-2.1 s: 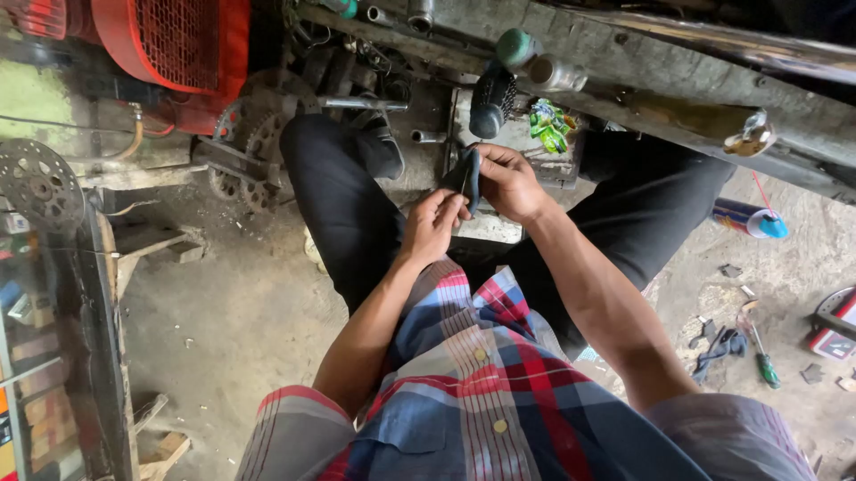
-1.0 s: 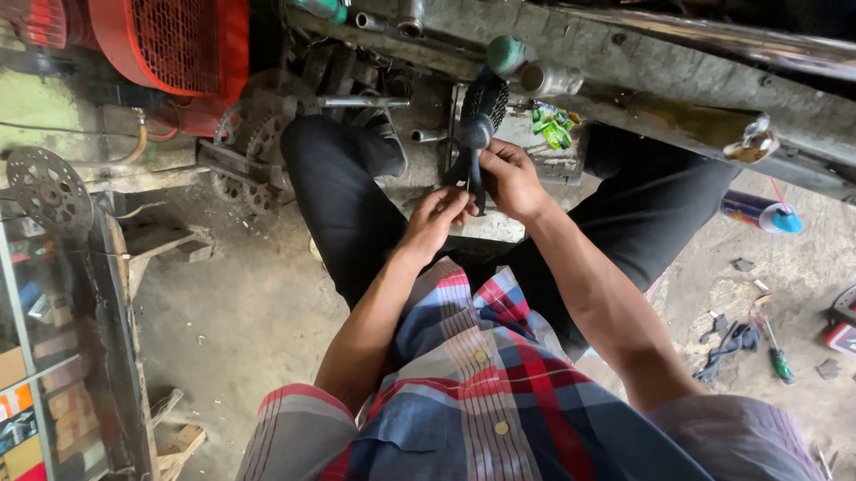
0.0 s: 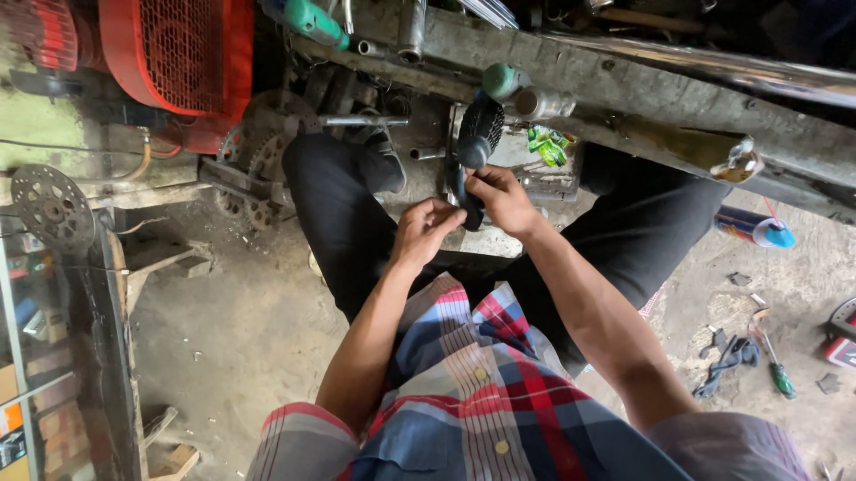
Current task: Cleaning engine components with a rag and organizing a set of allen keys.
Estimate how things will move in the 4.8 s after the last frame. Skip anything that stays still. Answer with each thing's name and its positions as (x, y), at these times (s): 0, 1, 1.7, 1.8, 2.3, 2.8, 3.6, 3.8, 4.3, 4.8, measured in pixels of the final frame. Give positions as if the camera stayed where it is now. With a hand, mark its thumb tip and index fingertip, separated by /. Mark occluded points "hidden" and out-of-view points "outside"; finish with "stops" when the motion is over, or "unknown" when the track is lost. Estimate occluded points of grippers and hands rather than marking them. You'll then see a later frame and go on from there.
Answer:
dark grey rag: (467, 194) (467, 224) (444, 191) (446, 195) (467, 184) (467, 187) (407, 162) (367, 143) (312, 111) (373, 132)
thin silver allen key: (449, 199) (426, 195) (431, 196) (431, 198) (434, 205) (416, 200) (378, 187) (348, 169) (334, 156) (306, 162)
left hand: (461, 215)/(457, 213) (434, 200)/(437, 197) (420, 186)/(428, 188) (419, 186)/(427, 190) (452, 212)/(445, 211) (466, 236)/(460, 224) (372, 211)/(368, 211) (339, 195)/(342, 193) (330, 167)/(340, 183) (273, 144)/(276, 133)
right hand: (467, 179)/(461, 185) (457, 214)/(453, 209) (449, 201)/(439, 197) (453, 197)/(446, 190) (484, 180)/(477, 169) (461, 214)/(459, 200) (421, 161)/(408, 149) (386, 135)/(371, 129) (339, 103)/(320, 104) (396, 153)/(371, 149)

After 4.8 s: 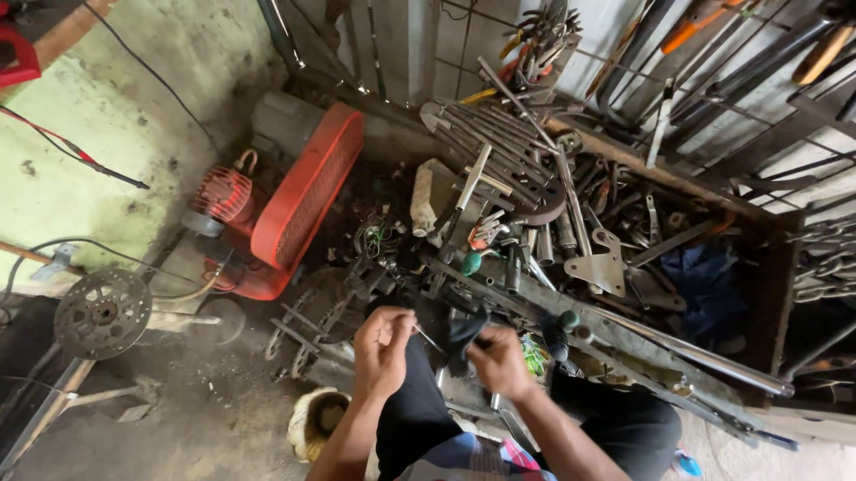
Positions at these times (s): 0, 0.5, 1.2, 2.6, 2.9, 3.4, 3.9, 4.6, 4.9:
dark grey rag: (455, 329) (464, 358) (485, 378) (481, 359) (482, 363) (488, 379) (485, 368) (469, 376) (456, 379)
thin silver allen key: (427, 337) (444, 345) (478, 355) (512, 347) (513, 334) (508, 346) (498, 366) (447, 378) (424, 370)
left hand: (410, 320)/(413, 314) (437, 325)/(440, 319) (473, 350)/(471, 342) (485, 378)/(479, 367) (480, 380)/(481, 365) (483, 396)/(484, 391) (474, 398)/(473, 394) (407, 378)/(409, 385) (396, 353)/(400, 358)
right hand: (465, 346)/(451, 339) (471, 374)/(465, 365) (490, 382)/(485, 377) (487, 370)/(480, 366) (486, 371)/(482, 374) (499, 371)/(488, 372) (503, 357)/(493, 354) (483, 358)/(478, 357) (459, 385)/(452, 384)

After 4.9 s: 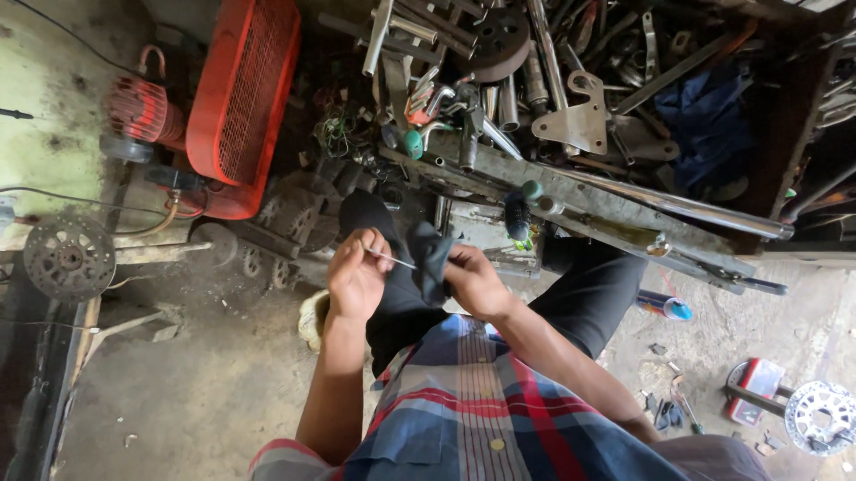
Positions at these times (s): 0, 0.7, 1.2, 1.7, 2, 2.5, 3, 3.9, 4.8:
dark grey rag: (429, 261) (438, 250) (436, 262) (439, 258) (444, 266) (448, 257) (451, 264) (455, 274) (449, 273)
thin silver allen key: (391, 258) (416, 249) (420, 255) (430, 256) (431, 256) (434, 257) (420, 254) (424, 236) (429, 276)
left hand: (355, 246)/(363, 250) (401, 239)/(402, 232) (422, 258)/(417, 251) (430, 262)/(426, 255) (433, 262)/(426, 257) (433, 256)/(429, 249) (402, 243)/(412, 252) (425, 241)/(432, 242) (429, 267)/(427, 263)
right hand: (433, 266)/(426, 266) (440, 258)/(430, 259) (440, 255)/(431, 255) (441, 272)/(441, 265) (443, 275)/(445, 266) (442, 277)/(443, 265) (456, 275)/(456, 267) (458, 277)/(455, 272) (458, 265)/(458, 261)

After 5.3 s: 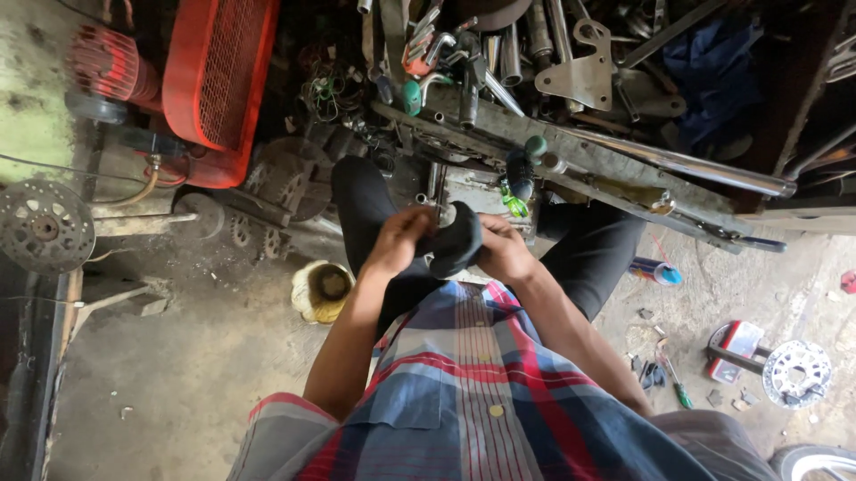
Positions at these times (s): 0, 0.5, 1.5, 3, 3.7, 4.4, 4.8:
dark grey rag: (455, 240) (480, 226) (524, 174) (554, 185) stops
thin silver allen key: hidden hidden (486, 185) (577, 213) (622, 137) (609, 124) (604, 121)
set of allen keys in a holder: (481, 72) (481, 72) (481, 72) (491, 65) (510, 76) (546, 90) (545, 89)
left hand: (426, 219)/(437, 219) (389, 207)/(400, 204) (473, 201)/(481, 197) (476, 74)/(485, 76) (513, 96)/(518, 101) (546, 117)/(547, 104) (549, 117)/(547, 103)
right hand: (475, 228)/(459, 230) (516, 204)/(486, 203) (530, 179)/(542, 143) (610, 225)/(606, 226) (624, 153)/(627, 145) (637, 122)/(643, 109) (627, 118)/(635, 105)

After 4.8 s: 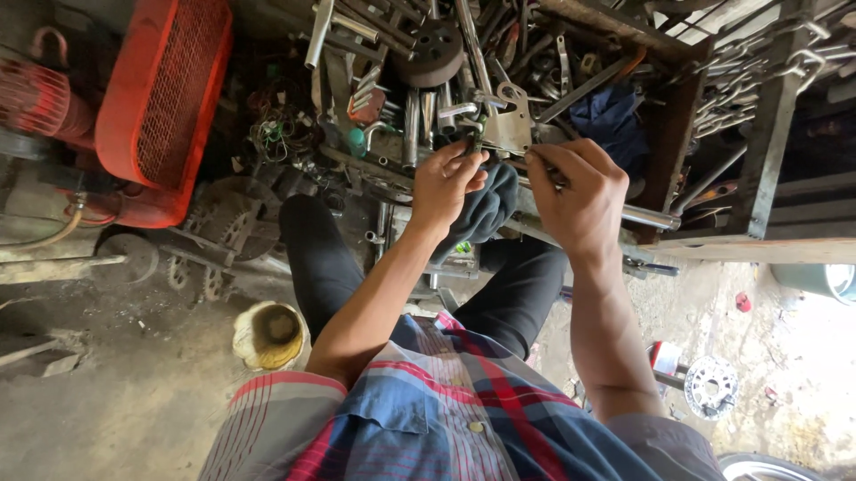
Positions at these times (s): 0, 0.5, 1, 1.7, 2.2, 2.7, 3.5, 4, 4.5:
thin silver allen key: (515, 155) (494, 155) (490, 145) (503, 149) (512, 157) (525, 159) hidden hidden hidden
set of allen keys in a holder: (467, 130) (473, 135) (477, 131) (481, 131) (492, 134) (510, 127) (482, 134) (444, 125) (438, 128)
left hand: (477, 156)/(476, 144) (482, 161)/(482, 149) (482, 157)/(483, 147) (483, 160)/(488, 146) (486, 162)/(489, 149) (496, 162)/(504, 154) (465, 146)/(475, 148) (423, 136)/(425, 142) (416, 134)/(415, 139)
right hand: (533, 153)/(538, 143) (504, 147)/(507, 142) (497, 142)/(500, 135) (513, 145)/(515, 137) (523, 156)/(519, 148) (512, 152)/(516, 145) (499, 172)/(499, 142) (551, 277)/(556, 263) (517, 294)/(523, 280)

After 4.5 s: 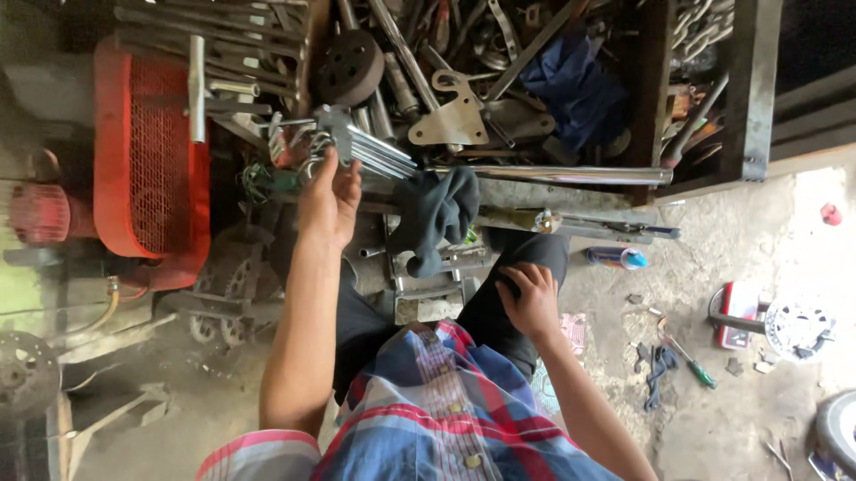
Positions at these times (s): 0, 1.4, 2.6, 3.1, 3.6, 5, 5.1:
set of allen keys in a holder: (348, 140) hidden (328, 124) (303, 106) (286, 119) (272, 327) (278, 326)
left hand: (332, 151)/(338, 154) (439, 300)/(437, 244) (359, 121)/(352, 131) (325, 122)/(328, 123) (274, 138)/(286, 122) (276, 312)/(262, 309) (281, 312)/(270, 308)
right hand: (499, 286)/(503, 269) (488, 279)/(491, 269) (497, 274)/(500, 265) (506, 284)/(507, 274) (505, 296)/(506, 284) (415, 337)/(418, 324) (372, 350)/(374, 335)

